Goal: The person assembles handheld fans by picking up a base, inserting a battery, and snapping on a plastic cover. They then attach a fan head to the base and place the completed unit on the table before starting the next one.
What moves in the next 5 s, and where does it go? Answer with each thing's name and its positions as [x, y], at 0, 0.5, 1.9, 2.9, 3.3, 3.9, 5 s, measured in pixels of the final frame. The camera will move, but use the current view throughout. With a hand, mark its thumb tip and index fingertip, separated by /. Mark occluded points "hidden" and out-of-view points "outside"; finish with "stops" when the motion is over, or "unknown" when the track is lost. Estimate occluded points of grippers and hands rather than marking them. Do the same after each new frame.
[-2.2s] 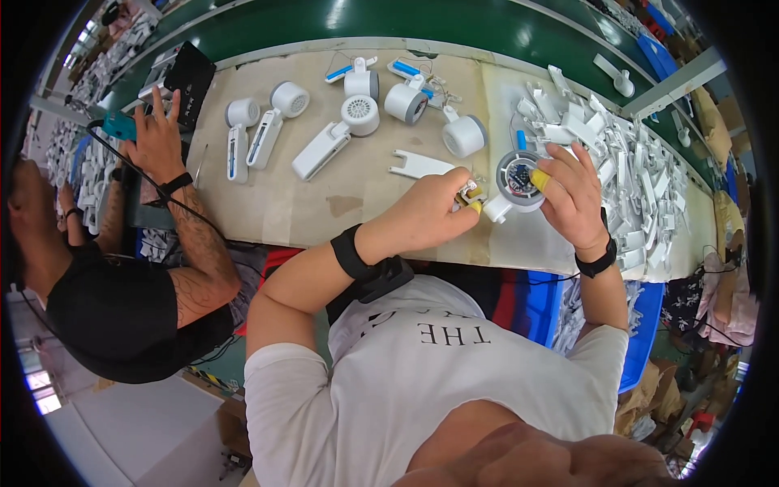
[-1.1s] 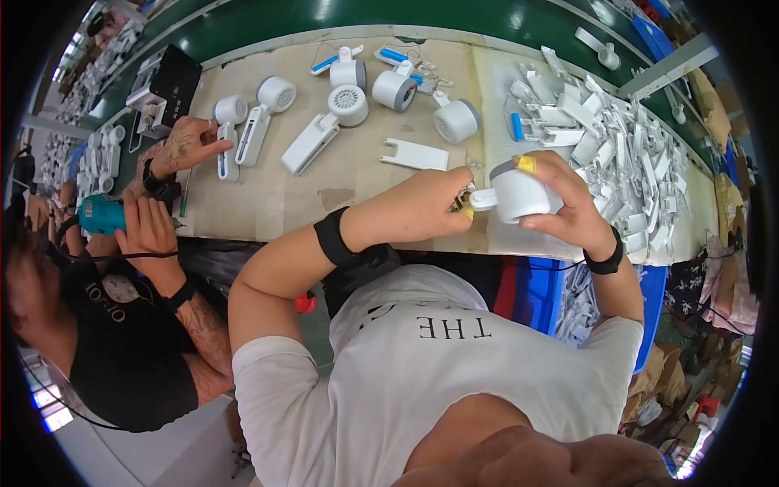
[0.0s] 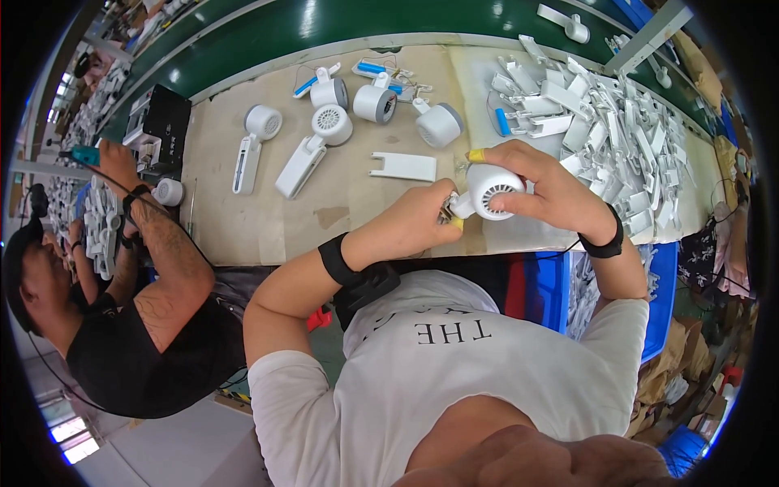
white fan head: [493, 191] [483, 200] [401, 165] [375, 160] [370, 170] [335, 158] [232, 127]
fan handle base with battery: [448, 212] [435, 238] [458, 177] [432, 178] [431, 172] [430, 169] [233, 158]
white plastic handle cover: hidden [581, 168] [475, 224] [454, 186] [440, 180] [428, 185] hidden
left hand: [455, 230]/[452, 206] [453, 234]/[451, 232] [434, 186]/[431, 154] [406, 175]/[408, 147] [412, 175]/[401, 147] [386, 167]/[369, 137] [238, 158]/[223, 151]
right hand: [498, 208]/[480, 161] [486, 206]/[469, 169] [488, 227]/[481, 192] [471, 204]/[457, 162] [453, 195]/[438, 154] [443, 199]/[442, 180] [480, 73]/[483, 66]

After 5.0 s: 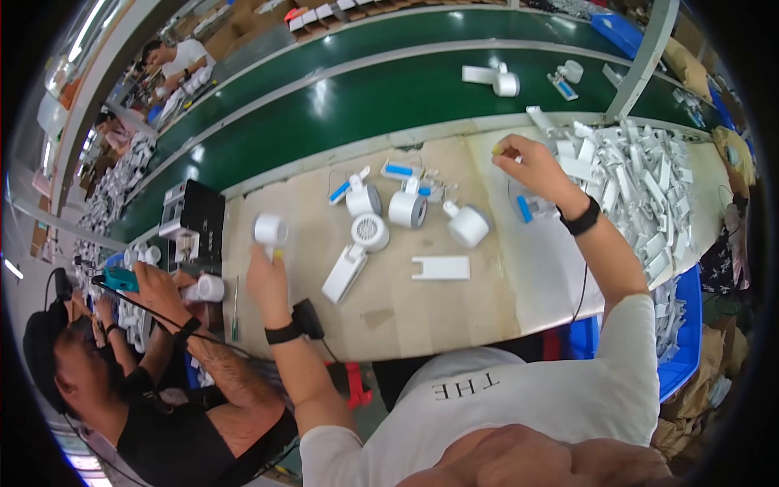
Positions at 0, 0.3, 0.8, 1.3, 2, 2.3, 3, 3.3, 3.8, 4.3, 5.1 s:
fan handle base with battery: [275, 262] [275, 271] [274, 286] [274, 286] [274, 286] [274, 286] [274, 286] [274, 286] [274, 286] [274, 286] hidden
white fan head: [505, 82] [498, 77] [481, 94] [523, 276] [521, 266] [519, 264] [512, 271] [506, 304] [512, 288] [440, 242] [421, 239]
fan handle base with battery: [478, 74] [472, 74] [441, 117] [460, 360] [449, 308] [453, 318] [459, 290] [468, 293] [470, 301] [456, 306] [478, 265]
white plastic handle cover: hidden hidden hidden hidden hidden hidden hidden hidden hidden [585, 228] [545, 265]
left hand: [278, 260]/[263, 252] [288, 261]/[271, 246] [375, 229]/[378, 210] [497, 291]/[511, 310] [480, 284]/[477, 250] [472, 272]/[481, 262] [480, 284]/[471, 264] [488, 289]/[475, 265] [479, 305]/[470, 283] [446, 283]/[459, 271] [444, 258]/[452, 241]
right hand: [498, 165]/[499, 155] [492, 85]/[515, 70] [505, 114]/[487, 69] [550, 253]/[551, 265] [555, 255]/[531, 225] [552, 257]/[532, 223] [551, 251]/[539, 254] [545, 288]/[527, 241] [510, 287]/[492, 257] [577, 241]/[571, 224] [567, 270]/[561, 244]

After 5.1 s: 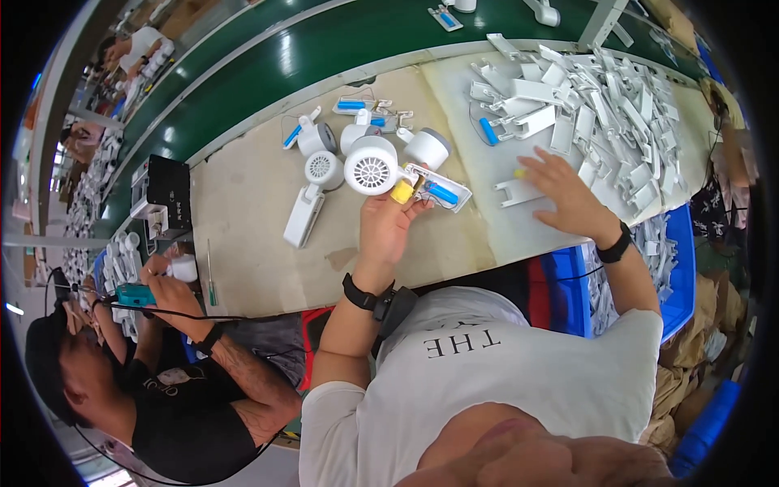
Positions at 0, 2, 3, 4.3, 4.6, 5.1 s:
white fan head: [371, 166] [318, 175] [235, 203] stops
fan handle base with battery: [439, 190] [400, 186] [233, 246] stops
white plastic handle cover: [520, 191] [392, 197] hidden hidden hidden hidden
white fan head: [464, 4] [464, 4] [361, 83] [496, 157] [492, 172] [472, 215]
fan handle base with battery: [446, 18] [446, 18] [402, 68] [428, 203] [427, 211] [440, 235]
left hand: [402, 186]/[411, 169] [351, 185]/[345, 162] [352, 117]/[371, 107] [444, 214]/[439, 203] [447, 220]/[432, 200] [455, 250]/[443, 236]
right hand: [545, 197]/[535, 168] [418, 225]/[431, 206] [429, 79]/[434, 105] [500, 159]/[487, 159] [498, 203]/[471, 142] [480, 231]/[454, 193]

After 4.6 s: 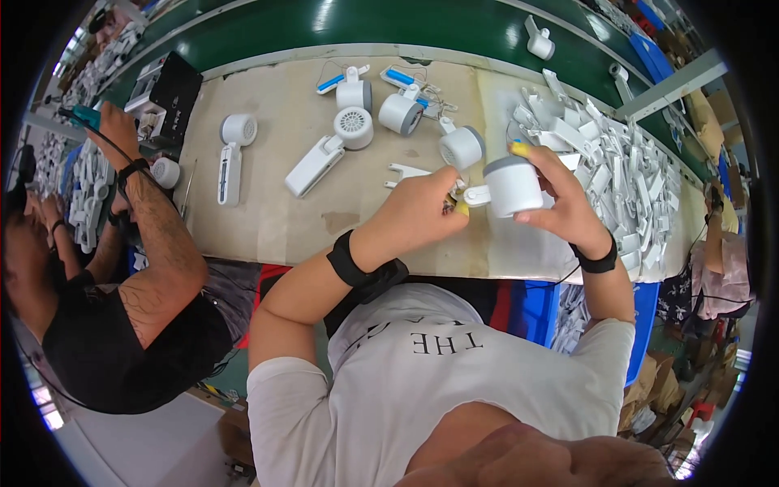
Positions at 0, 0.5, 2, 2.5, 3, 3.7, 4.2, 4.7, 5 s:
white fan head: [512, 186] [498, 216] [409, 148] [397, 161] [384, 155] [372, 157] [364, 151] [347, 124] [265, 86]
fan handle base with battery: [455, 198] [459, 226] [471, 179] [448, 171] [442, 168] [433, 160] [456, 173] [452, 179] [257, 116]
white plastic handle cover: hidden hidden [506, 195] [451, 185] [445, 186] [439, 179] [445, 187] [440, 194] hidden
left hand: [463, 215]/[452, 191] [458, 246]/[448, 229] [434, 173]/[441, 160] [427, 174]/[426, 155] [425, 171]/[416, 145] [416, 165]/[414, 139] [415, 169]/[410, 139] [402, 163]/[415, 130] [277, 116]/[266, 105]
right hand: [518, 215]/[514, 152] [491, 235]/[478, 191] [504, 212]/[517, 172] [458, 197]/[463, 158] [457, 203]/[480, 154] [452, 196]/[456, 162] [469, 196]/[483, 170] [449, 230]/[473, 207] [439, 64]/[451, 65]

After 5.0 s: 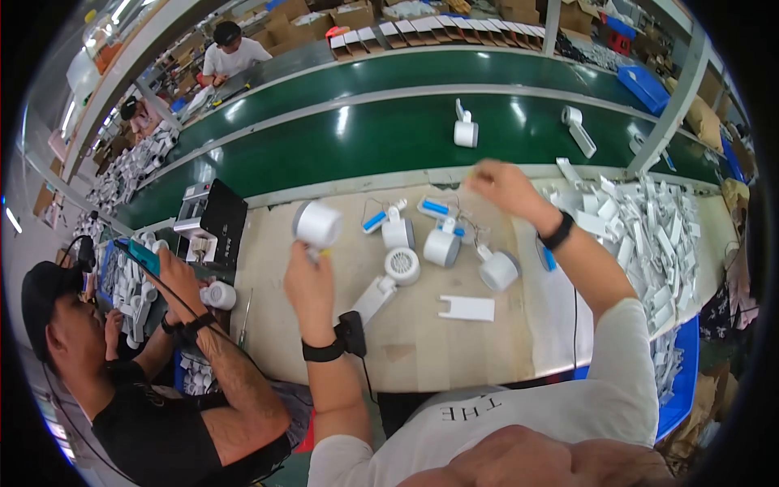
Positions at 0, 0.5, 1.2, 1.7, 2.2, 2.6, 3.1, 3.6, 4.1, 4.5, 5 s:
fan handle base with battery: [313, 254] [311, 263] [309, 275] [309, 275] [309, 275] [309, 275] [309, 275] [309, 275] hidden hidden hidden
white fan head: [465, 133] [478, 126] [561, 298] [553, 276] [553, 274] [552, 306] [555, 325] [473, 274] [471, 270] [451, 278] [442, 288]
fan handle base with battery: [459, 111] [460, 120] [505, 367] [497, 340] [502, 315] [500, 316] [514, 342] [495, 333] [521, 303] [492, 294] [489, 297]
white plastic handle cover: hidden hidden hidden hidden hidden hidden hidden [613, 302] [607, 290] [504, 306] [494, 306]
left hand: [332, 254]/[320, 243] [318, 252]/[294, 235] [535, 317]/[571, 346] [512, 312]/[513, 291] [512, 320]/[508, 303] [511, 327]/[503, 299] [517, 350]/[510, 328] [482, 312]/[494, 302] [491, 295]/[499, 276] [471, 294]/[476, 277] [472, 299]/[467, 278]
right hand: [469, 189]/[478, 186] [483, 141]/[487, 121] [565, 292]/[568, 301] [569, 289]/[558, 265] [570, 284]/[554, 284] [564, 318]/[553, 275] [549, 335]/[532, 309] [612, 287]/[617, 294] [608, 292]/[597, 279] [506, 325]/[518, 290] [498, 323]/[509, 284]

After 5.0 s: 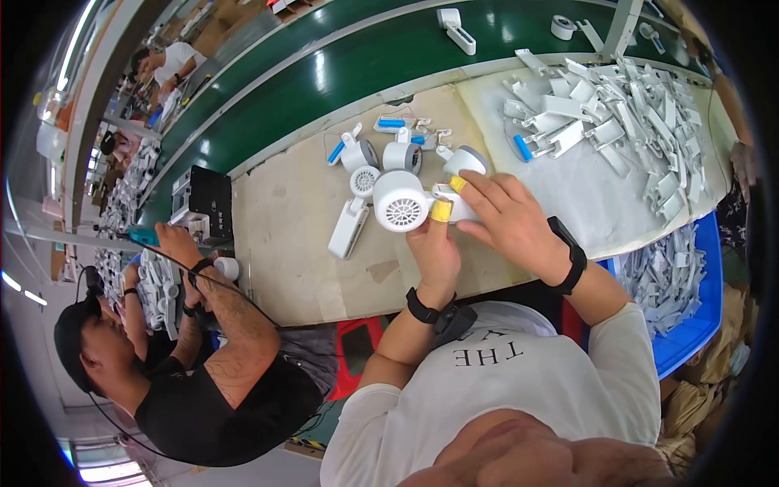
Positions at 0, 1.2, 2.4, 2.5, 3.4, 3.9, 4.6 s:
white fan head: [400, 201] [304, 188] [263, 206] stops
fan handle base with battery: [450, 200] [379, 194] [275, 242] stops
white plastic handle cover: [461, 209] [372, 201] hidden hidden hidden hidden hidden
white handheld fan: [456, 30] [456, 30] [322, 123] [326, 168] [297, 217] stops
white fan head: [562, 27] [562, 27] [562, 27] [562, 27] [562, 27] [486, 6] [370, 223]
fan handle base with battery: [590, 35] [590, 35] [590, 35] [590, 35] [590, 35] [533, 62] [425, 243]
left hand: [439, 207]/[430, 187] [334, 191]/[338, 176] [307, 155]/[322, 148] [311, 154]/[323, 149] [370, 211]/[353, 186] [410, 222]/[410, 198] [415, 199]/[452, 182]
right hand: [470, 226]/[465, 181] [393, 219]/[410, 200] [383, 156]/[366, 152] [391, 205]/[366, 203] [507, 55]/[499, 38] [492, 36]/[493, 15] [509, 145]/[453, 117]

